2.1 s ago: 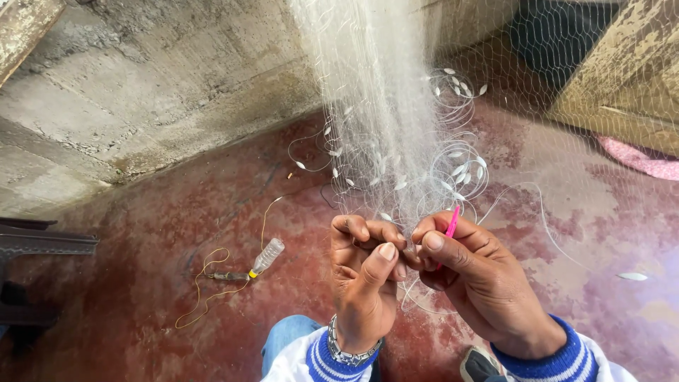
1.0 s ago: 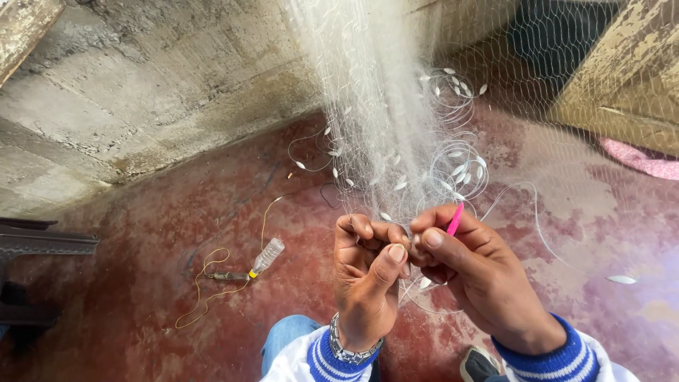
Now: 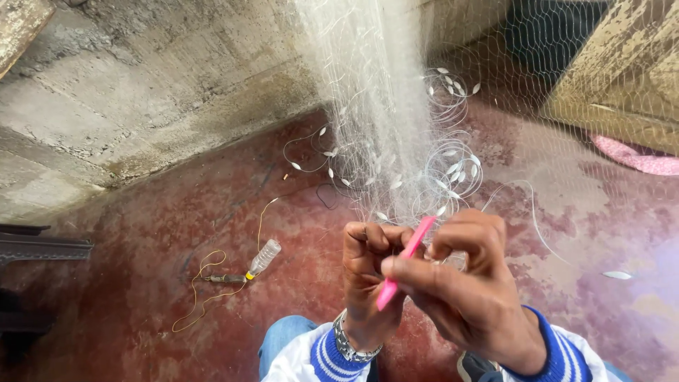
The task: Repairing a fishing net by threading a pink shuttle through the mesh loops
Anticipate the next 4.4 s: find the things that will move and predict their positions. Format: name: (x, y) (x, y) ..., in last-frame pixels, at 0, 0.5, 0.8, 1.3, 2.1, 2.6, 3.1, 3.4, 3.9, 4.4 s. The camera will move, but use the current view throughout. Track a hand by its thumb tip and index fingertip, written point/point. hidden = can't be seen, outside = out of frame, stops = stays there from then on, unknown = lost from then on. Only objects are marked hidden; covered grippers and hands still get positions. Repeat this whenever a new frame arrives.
pink netting shuttle: (405, 262) (425, 255) (419, 245) (464, 258) (472, 262) (452, 311) (440, 302) (437, 294) (434, 235) (420, 246)
white fishing net with floats: (382, 111) (387, 110) (401, 113) (405, 113) (397, 113) (398, 113) (397, 115) (412, 115) (420, 115) (429, 114)
left hand: (409, 259)/(381, 251) (390, 238)/(362, 239) (390, 241)/(361, 241) (398, 244)/(368, 243) (392, 243)/(362, 244) (397, 246)/(367, 249) (388, 243)/(365, 251) (407, 243)/(379, 241) (380, 246)/(377, 242) (373, 241)/(372, 242)
right hand: (410, 286)/(393, 267) (435, 252)/(427, 267) (428, 251)/(420, 248) (470, 282)/(464, 226) (459, 273)/(449, 235) (439, 313)/(423, 287) (425, 306)/(402, 287) (431, 304)/(401, 294) (437, 240)/(426, 221) (430, 251)/(417, 229)

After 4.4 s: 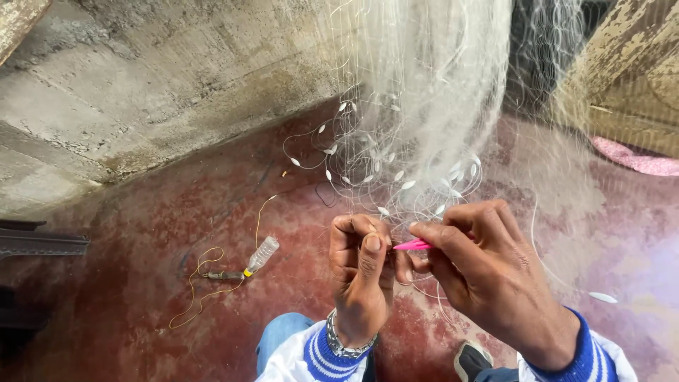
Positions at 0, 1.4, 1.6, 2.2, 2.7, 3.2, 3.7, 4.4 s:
pink netting shuttle: (421, 244) (471, 281) (485, 297) (483, 225) (428, 218) (445, 223) (592, 292) (437, 235)
white fishing net with floats: (433, 111) (442, 115) (443, 115) (437, 108) (438, 108) (440, 110) (405, 100) (434, 106)
left hand: (375, 239)/(373, 239) (384, 242)/(364, 240) (385, 244)/(365, 240) (375, 254)/(361, 240) (398, 280)/(379, 261) (434, 265)/(438, 237) (370, 237)/(369, 233) (380, 242)/(390, 248)
right hand: (432, 248)/(418, 226) (460, 301)/(455, 283) (468, 312)/(459, 308) (460, 252)/(447, 229) (434, 237)/(424, 212) (451, 241)/(439, 201) (658, 332)/(622, 297) (446, 249)/(426, 229)

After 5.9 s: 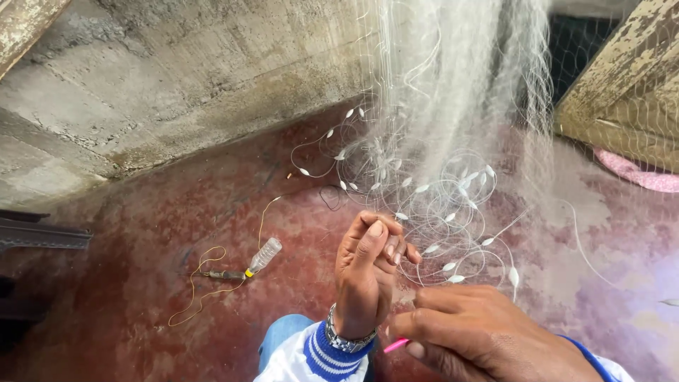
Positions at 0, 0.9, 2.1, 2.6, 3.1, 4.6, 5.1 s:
pink netting shuttle: (403, 343) (434, 232) (559, 288) (438, 246) (418, 241) (432, 230) (432, 227)
white fishing net with floats: (446, 115) (405, 111) (473, 117) (478, 121) (459, 118) (432, 117) (426, 118)
left hand: (381, 228)/(392, 235) (372, 224)/(398, 250) (387, 224)/(392, 231) (362, 218)/(368, 219) (380, 234)/(383, 224) (390, 235)/(393, 231) (387, 234)/(389, 232)
right hand: (413, 352)/(388, 341) (423, 240)/(417, 217) (561, 305)/(525, 283) (441, 250)/(432, 241) (427, 257)/(416, 223) (429, 236)/(422, 221) (429, 232)/(422, 216)

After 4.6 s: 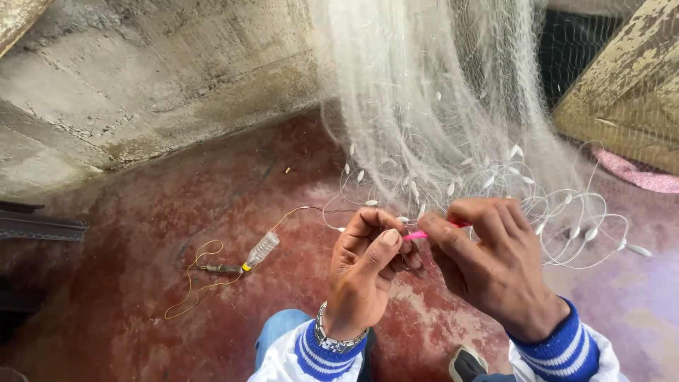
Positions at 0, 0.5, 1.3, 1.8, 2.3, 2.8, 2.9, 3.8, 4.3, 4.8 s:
pink netting shuttle: (435, 230) (435, 227) (577, 258) (598, 230) (589, 260) (428, 232) (422, 236) (406, 248) (426, 239) (425, 239)
white fishing net with floats: (437, 115) (431, 115) (434, 116) (484, 116) (466, 116) (428, 115) (418, 118) (417, 119) (427, 118) (435, 120)
left hand: (393, 235)/(396, 230) (389, 234)/(391, 232) (384, 228)/(388, 224) (390, 238)/(392, 232) (425, 242)/(395, 232) (380, 223)/(373, 222) (381, 225)/(375, 224) (394, 238)/(385, 235) (389, 235)/(380, 234) (400, 238)/(389, 237)
right hand: (432, 236)/(425, 220) (433, 232)/(425, 215) (595, 276)/(571, 258) (626, 239)/(591, 213) (622, 260)/(589, 255) (429, 250)/(412, 237) (418, 249)/(406, 234) (418, 258)/(404, 232) (436, 242)/(431, 212) (431, 256)/(422, 218)

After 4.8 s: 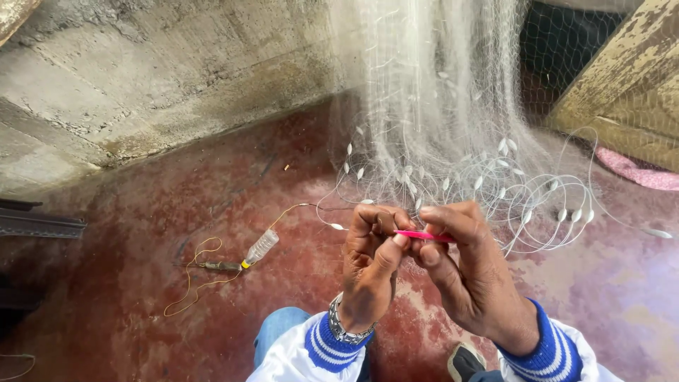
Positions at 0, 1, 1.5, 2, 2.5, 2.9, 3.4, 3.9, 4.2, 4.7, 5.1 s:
pink netting shuttle: (426, 236) (378, 374) (545, 237) (501, 236) (461, 219) (458, 207) (457, 211) (419, 228) (386, 295) (412, 238) (420, 236)
white fishing net with floats: (437, 115) (472, 117) (449, 108) (463, 95) (454, 101) (462, 103) (451, 105) (464, 104) (463, 107) (457, 108) (449, 112)
left hand: (400, 235)/(390, 233) (390, 235)/(377, 233) (387, 235)/(373, 227) (386, 222)/(370, 217) (395, 224)/(377, 223) (403, 235)/(377, 226) (401, 239)/(375, 227) (428, 247)/(397, 234) (422, 249)/(387, 222) (377, 222)/(369, 219) (387, 226)/(376, 224)
right hand: (432, 253)/(424, 214) (345, 359)/(377, 356) (556, 246)/(530, 235) (520, 235)/(500, 221) (471, 221)/(460, 203) (462, 210)/(462, 197) (448, 216)/(446, 202) (429, 239)/(422, 208) (383, 309)/(365, 315) (417, 258)/(409, 234) (415, 247)/(410, 223)

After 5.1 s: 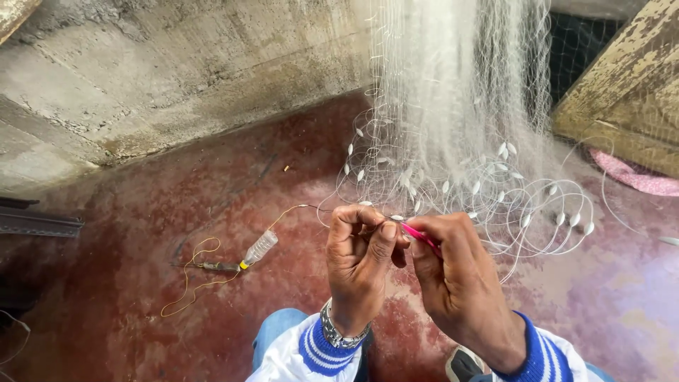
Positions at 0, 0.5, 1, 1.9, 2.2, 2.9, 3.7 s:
pink netting shuttle: (422, 238) (483, 287) (559, 274) (427, 238) (420, 234) (421, 249) (541, 279)
white fishing net with floats: (452, 115) (464, 113) (444, 112) (421, 115) (424, 116) (414, 117) (427, 114)
left hand: (389, 227)/(379, 225) (408, 236)/(388, 232) (403, 232)/(381, 231) (375, 232)/(370, 230) (393, 237)/(371, 228) (413, 244)/(397, 235) (401, 233)/(371, 219)
right hand: (418, 249)/(413, 224) (488, 304)/(470, 292) (559, 281)/(537, 269) (415, 238)/(406, 220) (408, 239)/(401, 220) (429, 257)/(421, 237) (556, 299)/(572, 282)

